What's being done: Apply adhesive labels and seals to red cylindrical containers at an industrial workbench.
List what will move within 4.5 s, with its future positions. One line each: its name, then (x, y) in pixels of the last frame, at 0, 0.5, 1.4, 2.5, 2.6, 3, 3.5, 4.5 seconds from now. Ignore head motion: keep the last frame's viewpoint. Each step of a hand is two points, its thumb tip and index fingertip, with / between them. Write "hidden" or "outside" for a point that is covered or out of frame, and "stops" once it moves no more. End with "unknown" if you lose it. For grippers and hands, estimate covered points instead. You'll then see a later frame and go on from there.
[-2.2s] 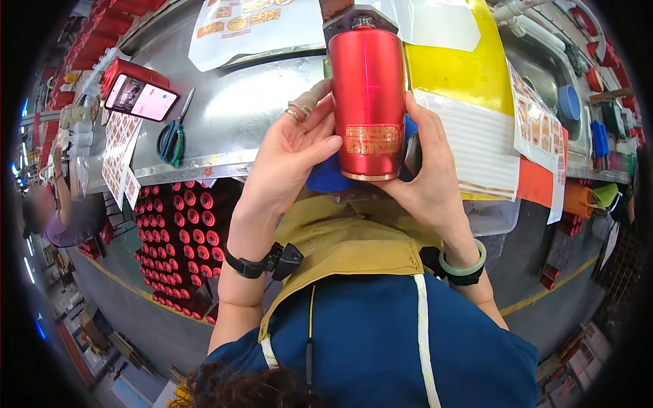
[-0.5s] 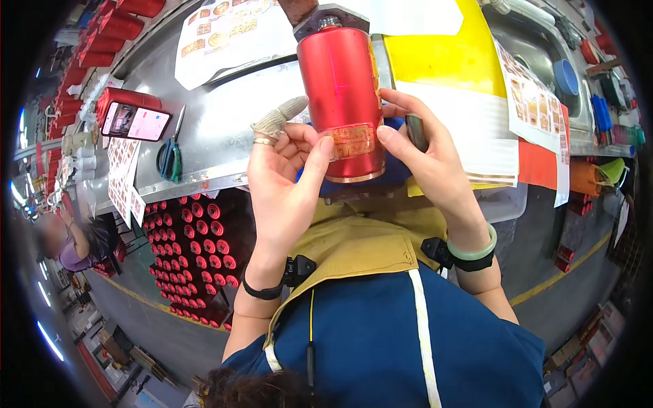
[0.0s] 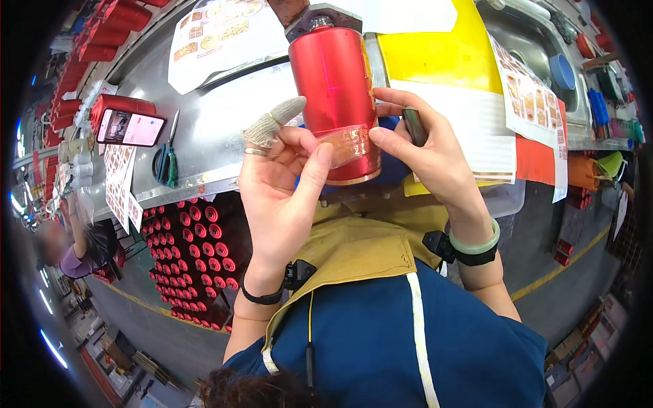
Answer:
dark green scraper: (414, 126) (413, 126) (412, 128) (400, 131) (404, 138) (414, 143) (376, 151) hidden
rectangular gold patterned decal: (343, 146) (341, 144) (340, 143) (344, 143) (345, 140) (363, 138) (354, 137) (337, 137)
left hand: (327, 150)/(299, 107) (317, 145)/(294, 105) (320, 142)/(304, 125) (340, 158)/(301, 100) (351, 169)/(313, 113) (350, 167)/(319, 119) (348, 166)/(304, 106) (345, 169)/(288, 106)
right hand: (373, 138)/(373, 99) (373, 136)/(373, 99) (363, 141)/(374, 98) (381, 130)/(393, 90) (398, 126)/(407, 93) (411, 128)/(418, 111) (368, 137)/(376, 117) (357, 155)/(342, 151)

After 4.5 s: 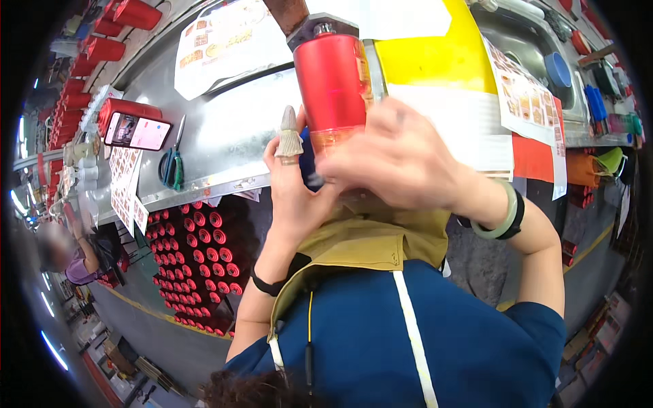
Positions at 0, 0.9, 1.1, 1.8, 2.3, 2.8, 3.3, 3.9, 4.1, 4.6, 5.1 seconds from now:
dark green scraper: hidden (410, 80) (415, 84) (407, 104) (391, 192) (419, 134) (397, 128) (398, 129) (398, 129) (397, 128) (410, 128)
rectangular gold patterned decal: (337, 139) hidden hidden hidden hidden hidden (318, 139) (319, 141) (318, 141) (319, 140) hidden
left hand: (346, 170)/(290, 110) (339, 168)/(320, 123) (349, 172)/(329, 119) (353, 184)/(338, 147) (333, 149)/(306, 102) (370, 165)/(305, 98) (332, 156)/(302, 105) (335, 157)/(305, 108) (332, 157)/(305, 109) (331, 158)/(305, 109) (343, 178)/(337, 159)
right hand: (355, 153)/(341, 149) (404, 83)/(412, 57) (412, 84)/(419, 60) (408, 112)/(405, 93) (401, 189)/(394, 180) (420, 133)/(422, 115) (349, 149)/(370, 91) (348, 148)/(376, 92) (346, 149)/(375, 92) (347, 148)/(374, 91) (376, 127)/(374, 100)

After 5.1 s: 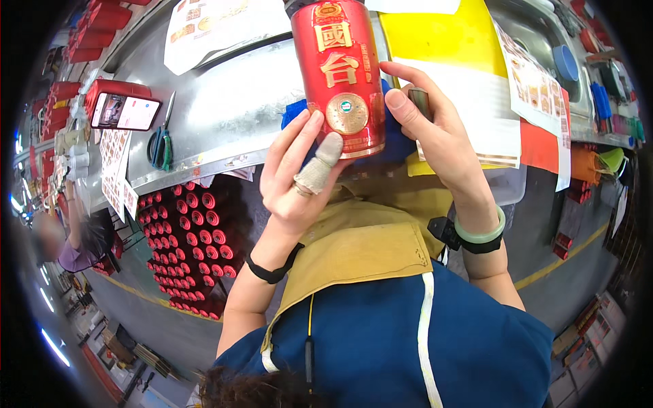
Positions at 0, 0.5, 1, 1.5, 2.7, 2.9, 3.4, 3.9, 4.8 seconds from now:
dark green scraper: (419, 105) (421, 131) (441, 134) (443, 113) (412, 122) (412, 121) (409, 111) (375, 68) (367, 57)
left hand: (344, 155)/(339, 134) (338, 149)/(329, 130) (365, 155)/(368, 128) (355, 158)/(358, 133) (354, 163)/(307, 98) (344, 151)/(318, 109) (351, 146)/(318, 100) (345, 150)/(309, 98) (348, 141)/(294, 90)
right hand: (383, 100)/(381, 73) (383, 135)/(382, 97) (425, 97)/(401, 84) (455, 72)/(428, 58) (369, 141)/(377, 88) (369, 140)/(377, 88) (381, 126)/(383, 78) (388, 83)/(379, 56) (364, 134)/(347, 124)

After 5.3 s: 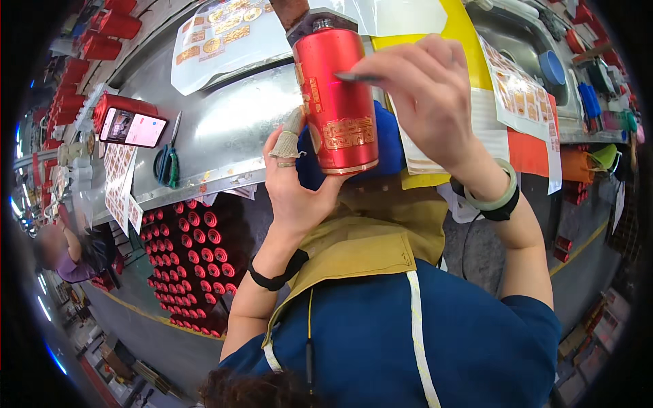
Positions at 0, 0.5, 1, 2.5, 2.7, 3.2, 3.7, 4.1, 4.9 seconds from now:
dark green scraper: (359, 78) (343, 182) (358, 76) hidden (310, 97) (359, 75) (343, 184) (345, 121) (370, 133)
rectangular gold patterned decal: hidden hidden hidden (327, 141) (327, 141) (345, 135) (351, 134) (360, 135) (342, 135)
left hand: (344, 163)/(303, 116) (339, 162)/(308, 112) (351, 160)/(302, 104) (351, 162)/(299, 112) (366, 163)/(305, 106) (364, 162)/(313, 107) (358, 162)/(316, 108) (359, 162)/(310, 108) (364, 160)/(296, 99)
right hand: (376, 100)/(363, 93) (378, 159)/(354, 152) (385, 102)/(373, 95) (348, 74)/(329, 72) (333, 103)/(322, 90) (374, 94)/(357, 83) (372, 167)/(349, 161) (368, 129)/(354, 120) (389, 149)/(372, 136)

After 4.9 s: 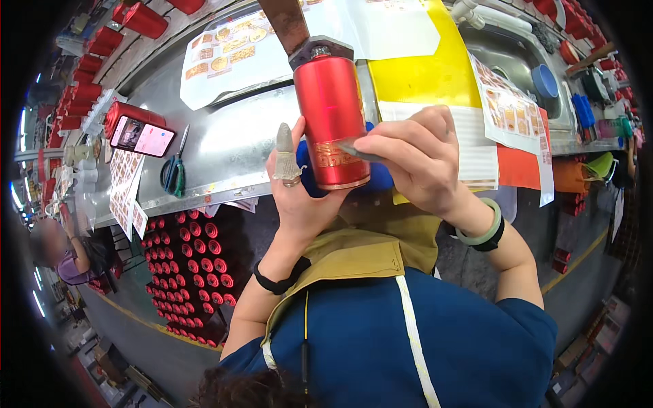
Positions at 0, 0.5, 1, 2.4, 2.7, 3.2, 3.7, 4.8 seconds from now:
dark green scraper: (359, 152) (420, 133) (388, 116) (363, 165) (420, 150) (425, 143) (321, 190) (344, 193)
rectangular gold patterned decal: (336, 153) (330, 153) (328, 156) (318, 153) hidden hidden hidden hidden
left hand: (356, 176)/(294, 121) (340, 179)/(322, 160) (353, 179)/(324, 138) (345, 178)/(308, 138) (329, 179)/(335, 173) (335, 182)/(351, 176) (344, 178)/(295, 128) (339, 175)/(319, 124)
right hand: (377, 166)/(360, 154) (418, 130)/(429, 109) (388, 126)/(390, 108) (382, 188)/(368, 181) (420, 151)/(426, 134) (427, 138)/(436, 121) (341, 174)/(337, 164) (371, 180)/(363, 177)

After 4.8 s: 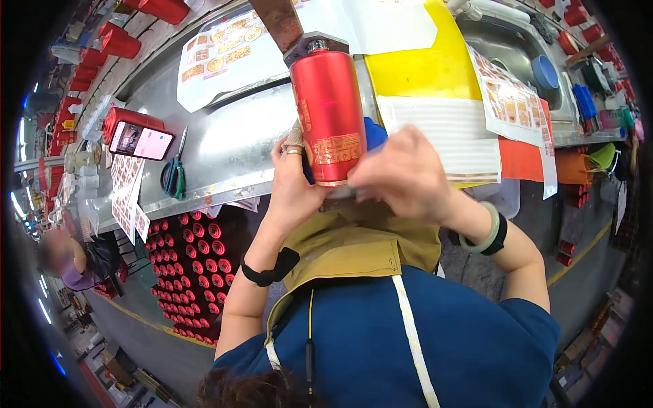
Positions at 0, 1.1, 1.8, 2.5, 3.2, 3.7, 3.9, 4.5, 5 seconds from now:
red cylindrical bottle: (330, 116) (329, 118) (322, 121) (317, 125) (330, 119) stops
dark green scraper: (343, 192) (406, 66) hidden hidden hidden (402, 110) (364, 85) (370, 80) (375, 77)
rectangular gold patterned decal: hidden (350, 144) (337, 151) (334, 156) (360, 149) hidden hidden hidden hidden
small square gold text decal: hidden hidden (541, 122) (531, 83) (484, 37) (341, 125) (323, 100) (329, 97) (333, 96)
left hand: (339, 173)/(316, 123) (344, 174)/(310, 115) (333, 179)/(295, 122) (329, 181)/(291, 125) (343, 170)/(286, 110) (353, 187)/(290, 96) (336, 118)/(304, 82) stops
right hand: (370, 177)/(361, 174) (405, 60)/(402, 45) (538, 121)/(543, 126) (532, 85)/(538, 86) (489, 39)/(494, 37) (366, 114)/(370, 104) (339, 95)/(340, 84) unknown

